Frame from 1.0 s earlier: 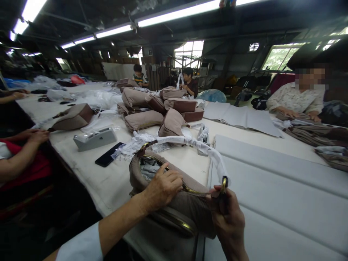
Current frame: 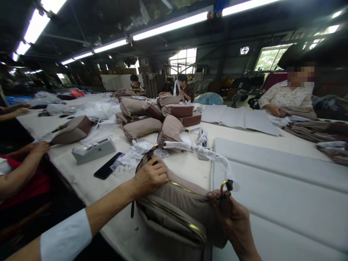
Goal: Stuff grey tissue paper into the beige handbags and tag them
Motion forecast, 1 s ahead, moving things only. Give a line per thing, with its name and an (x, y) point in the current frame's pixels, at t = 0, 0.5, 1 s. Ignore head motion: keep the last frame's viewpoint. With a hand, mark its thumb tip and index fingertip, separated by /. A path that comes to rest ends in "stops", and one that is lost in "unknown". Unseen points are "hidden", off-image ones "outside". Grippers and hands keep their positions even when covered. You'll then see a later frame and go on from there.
stuffed beige handbag: (177, 209) (180, 210) (202, 201)
left hand: (169, 179)/(165, 181) (142, 153)/(138, 153) unknown
right hand: (211, 199)/(210, 199) (221, 197)/(215, 197) (230, 253)/(215, 229)

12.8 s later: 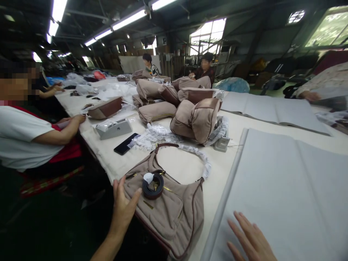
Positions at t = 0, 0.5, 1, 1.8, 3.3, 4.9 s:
flat beige handbag: (166, 207) (173, 199) (177, 194) (186, 185) (256, 179) (256, 179)
coiled brown strap: (153, 185) (189, 174) (189, 167) (197, 157) (178, 154) (178, 154)
grey tissue paper sheet: (285, 199) (285, 199) (285, 199) (285, 199) outside (302, 226)
left hand: (138, 185)/(126, 176) (149, 187)/(153, 175) (177, 184)/(183, 184) (169, 176)/(172, 181) (228, 211)/(223, 191) (335, 237)/(325, 244)

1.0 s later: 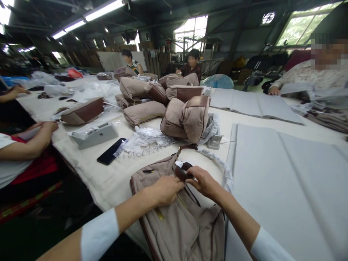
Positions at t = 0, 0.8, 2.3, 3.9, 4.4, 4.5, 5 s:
flat beige handbag: (174, 214) (184, 203) (269, 196) stops
coiled brown strap: (184, 172) (192, 161) (171, 157) stops
grey tissue paper sheet: (288, 192) (288, 192) outside (297, 217) (275, 202) (250, 192) (222, 182)
left hand: (173, 193)/(179, 192) (163, 187)/(167, 192) (229, 217)/(221, 194) (328, 227)/(318, 233) outside outside/(297, 254) (263, 231)/(252, 224)
right hand: (188, 180)/(189, 177) (202, 166)/(202, 167) outside outside unknown

